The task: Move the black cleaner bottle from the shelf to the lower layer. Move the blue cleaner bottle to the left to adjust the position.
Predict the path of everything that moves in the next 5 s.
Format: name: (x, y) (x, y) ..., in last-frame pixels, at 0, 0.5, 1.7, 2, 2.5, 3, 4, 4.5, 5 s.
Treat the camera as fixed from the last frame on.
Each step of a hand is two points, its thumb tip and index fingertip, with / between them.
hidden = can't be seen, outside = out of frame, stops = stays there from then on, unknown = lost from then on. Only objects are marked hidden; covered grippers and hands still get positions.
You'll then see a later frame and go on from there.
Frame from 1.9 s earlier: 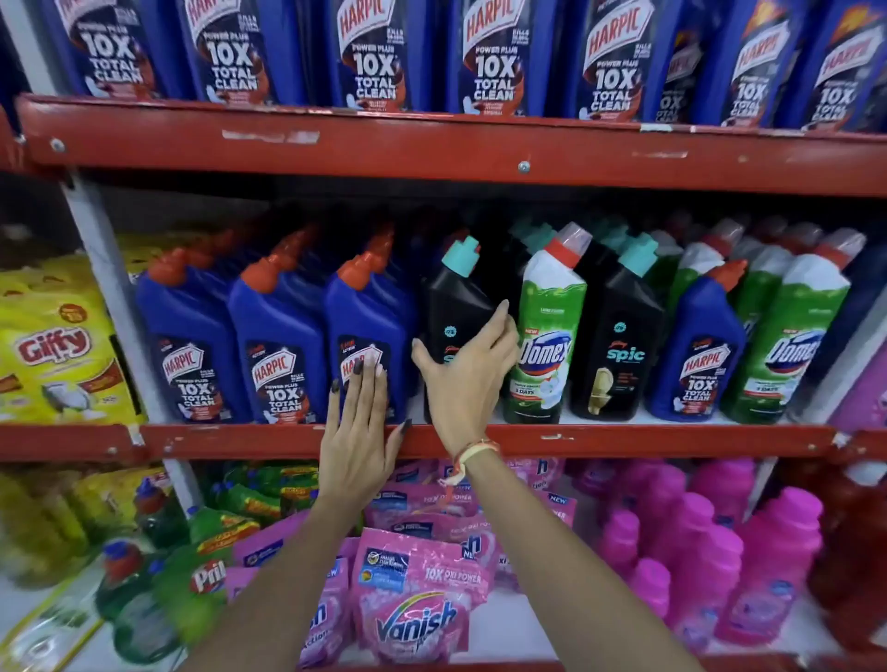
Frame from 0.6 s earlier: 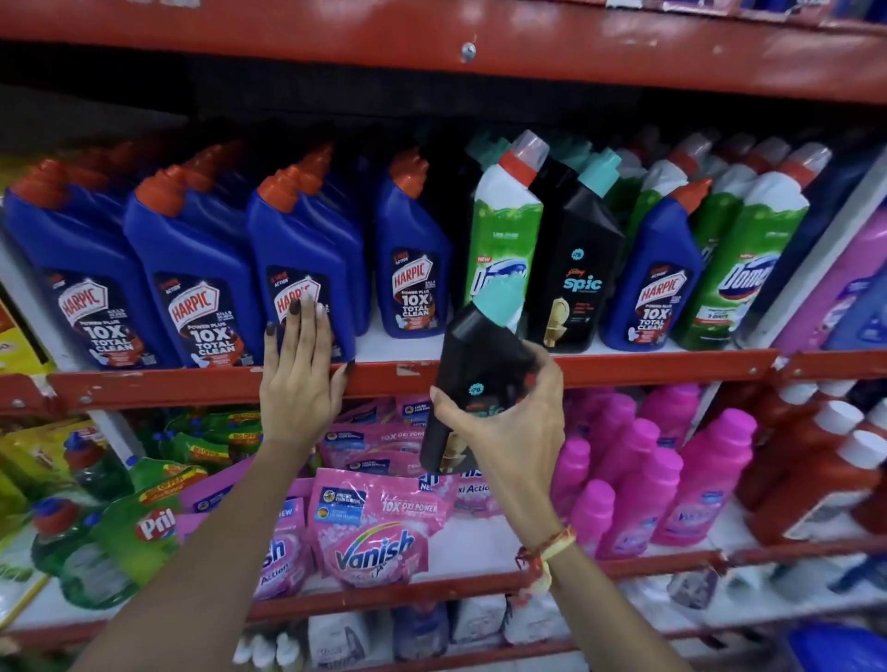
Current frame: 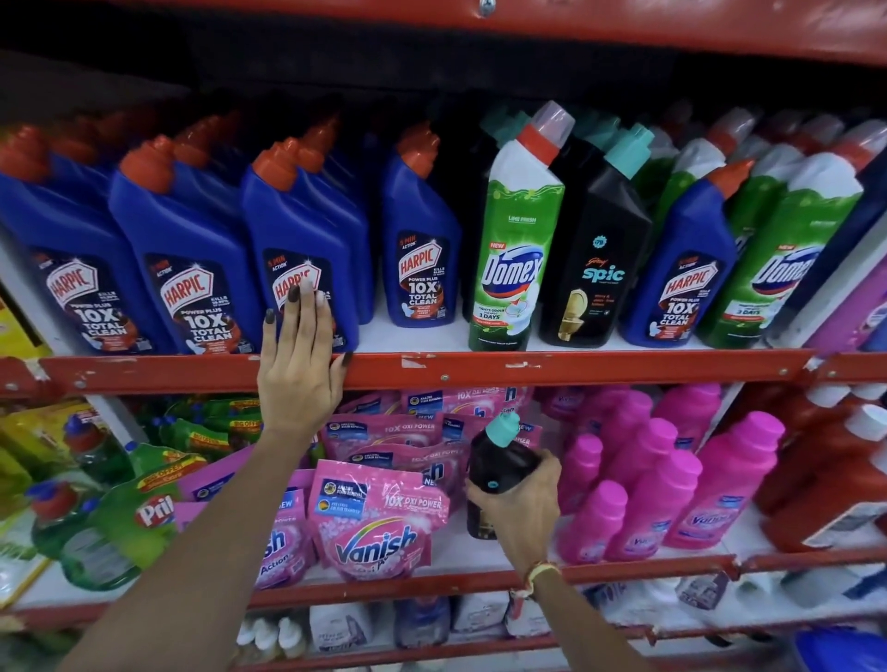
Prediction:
black Spic cleaner bottle: (498, 475) (502, 484) (519, 495) stops
blue Harpic cleaner bottle: (683, 263) (683, 263) (685, 255) (691, 258) (661, 221) (419, 239) (407, 254) (409, 256) (422, 261)
left hand: (339, 341)/(312, 291) (341, 339)/(312, 291) (412, 317)/(377, 257) (411, 314)/(375, 257) (390, 308)/(359, 252) (354, 313)/(325, 258) stops
right hand: (463, 486)/(528, 453) (468, 494)/(532, 457) (654, 249)/(736, 227) (646, 262)/(747, 249) (599, 215)/(721, 188) (364, 239)/(464, 201) (370, 266)/(447, 216) (387, 231)/(466, 197) (477, 250)/(553, 229)

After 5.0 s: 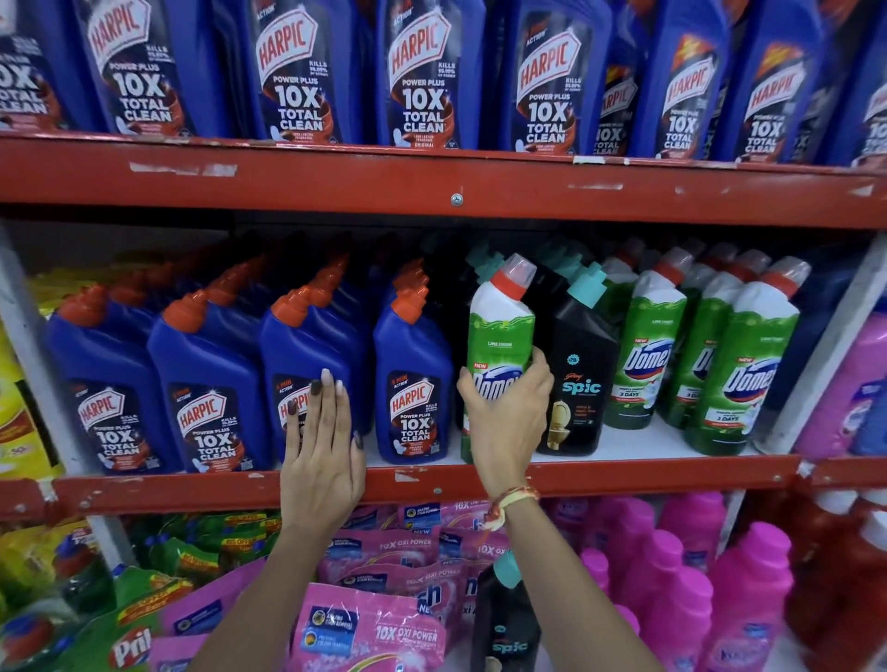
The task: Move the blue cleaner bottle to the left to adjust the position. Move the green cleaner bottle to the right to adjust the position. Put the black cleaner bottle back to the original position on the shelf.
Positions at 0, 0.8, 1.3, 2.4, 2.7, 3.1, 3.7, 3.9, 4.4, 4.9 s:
black Spic cleaner bottle: (506, 626) (506, 626) (506, 626) (506, 626) (506, 626) (508, 613) (533, 544) (542, 467) (497, 369) (484, 368)
green Domex cleaner bottle: (499, 360) (658, 347) (667, 359) stops
right hand: (463, 370)/(530, 349) (623, 355)/(688, 333) (635, 362)/(691, 348) (587, 417)/(626, 399) (487, 544)/(540, 520) (471, 609)/(540, 578) (484, 522)/(544, 466) (483, 433)/(555, 381) (459, 341)/(523, 305) (450, 346)/(517, 308)

